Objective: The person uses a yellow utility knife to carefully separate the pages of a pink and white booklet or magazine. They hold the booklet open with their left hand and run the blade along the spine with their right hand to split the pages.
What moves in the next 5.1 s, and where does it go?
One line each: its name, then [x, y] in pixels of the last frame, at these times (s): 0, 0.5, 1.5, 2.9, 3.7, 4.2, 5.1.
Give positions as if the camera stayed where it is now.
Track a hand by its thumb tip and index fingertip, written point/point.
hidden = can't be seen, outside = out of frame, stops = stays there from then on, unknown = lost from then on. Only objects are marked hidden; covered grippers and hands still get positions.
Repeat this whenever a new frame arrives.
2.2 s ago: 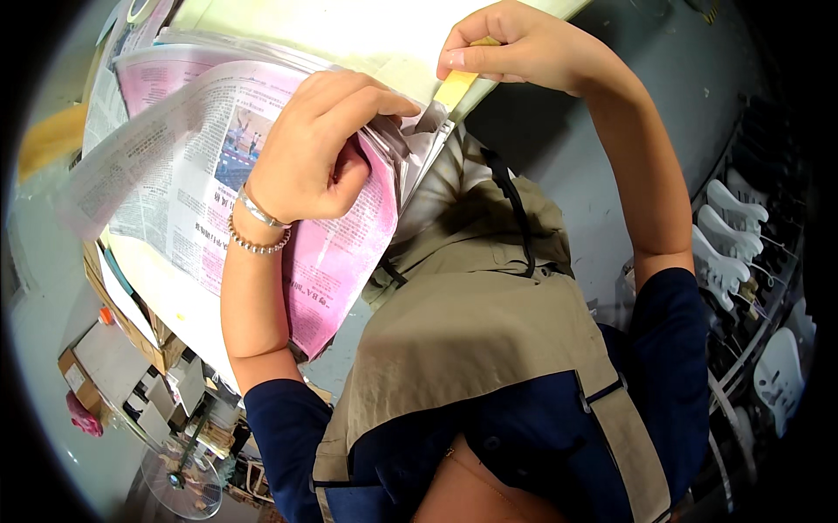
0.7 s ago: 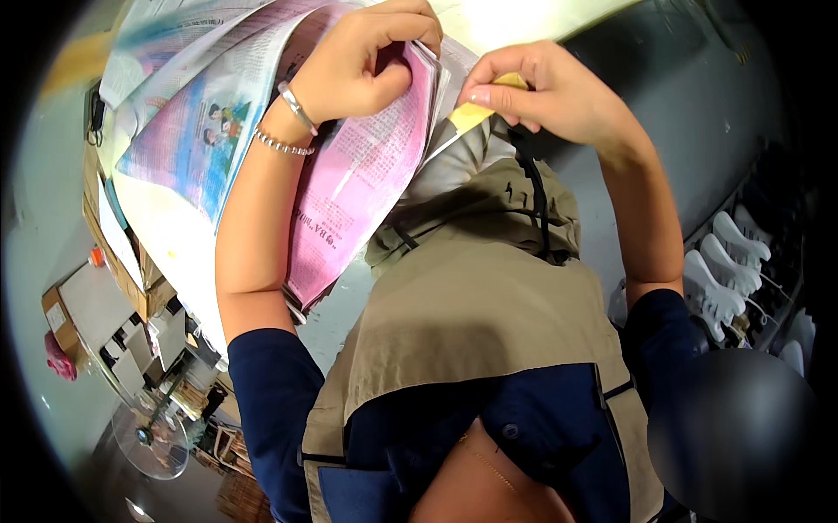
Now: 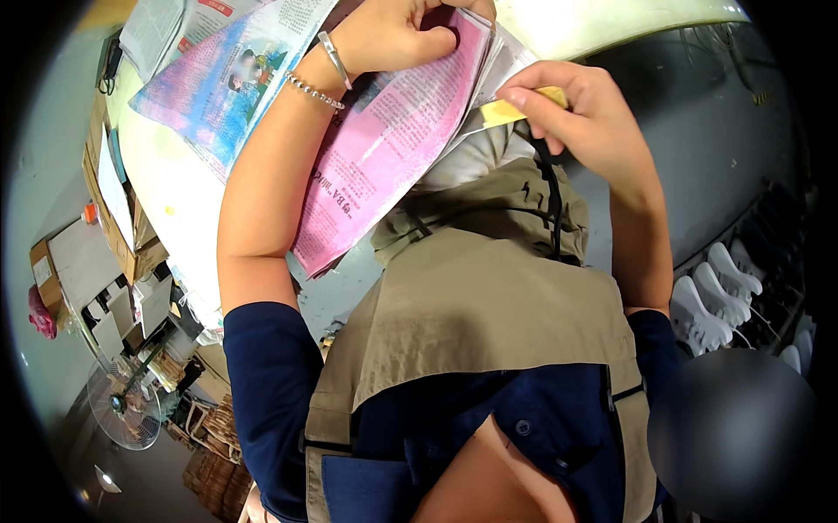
yellow-handled knife: [498, 114] [488, 123] [480, 125] [577, 117] [568, 104] [569, 95] [566, 95]
pink and white newspaper stack: [340, 111] [332, 121] [368, 102] [340, 102] [342, 70] [343, 71] [349, 68]
left hand: [443, 43]/[476, 35] [448, 41]/[477, 31] [471, 53]/[449, 44] [446, 22]/[451, 21] [420, 74]/[435, 61] [416, 70]/[441, 64] [436, 64]/[447, 61]
right hand: [513, 91]/[505, 98] [498, 103]/[495, 115] [492, 110]/[484, 121] [597, 127]/[588, 116] [590, 112]/[586, 100] [592, 103]/[587, 91] [587, 103]/[583, 94]

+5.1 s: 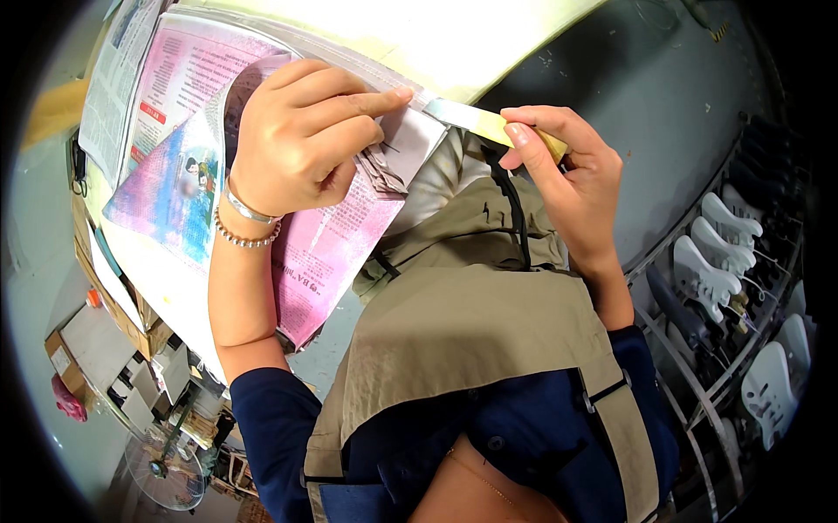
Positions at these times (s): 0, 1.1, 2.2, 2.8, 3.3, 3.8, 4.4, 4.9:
yellow-handled knife: [491, 126] [456, 101] [337, 332] [518, 127] [497, 125] stops
pink and white newspaper stack: [268, 170] [268, 172] [268, 230] [274, 187] [263, 170] stops
left hand: [350, 136]/[357, 132] [344, 127]/[382, 120] [277, 55]/[322, 68] [342, 120]/[358, 100] [347, 137]/[356, 130] stops
right hand: [515, 129]/[509, 119] [452, 77]/[455, 89] [335, 333]/[340, 329] [540, 130]/[531, 120] [520, 122]/[514, 113] stops

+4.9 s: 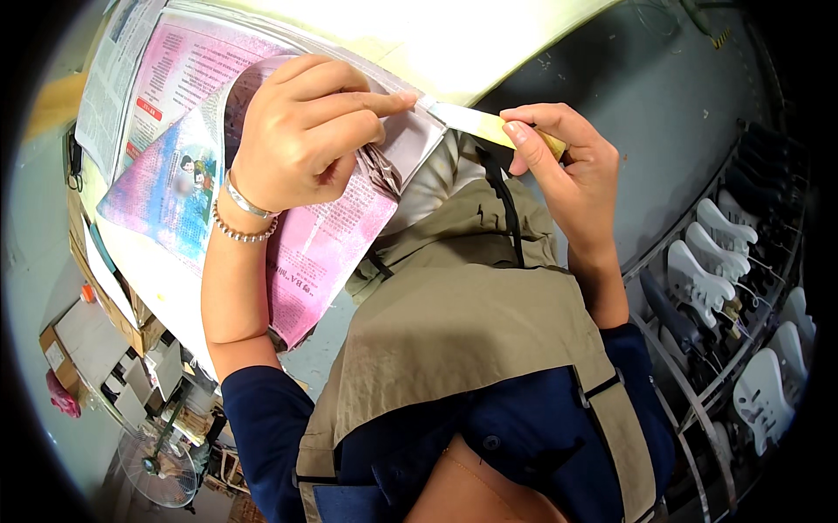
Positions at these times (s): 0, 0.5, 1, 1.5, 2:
yellow-handled knife: [491, 127] [512, 130] [513, 132] [510, 132] [504, 101]
right hand: [513, 123]/[507, 116] [536, 126]/[530, 115] [535, 129]/[532, 119] [533, 127]/[530, 117] [515, 87]/[512, 90]

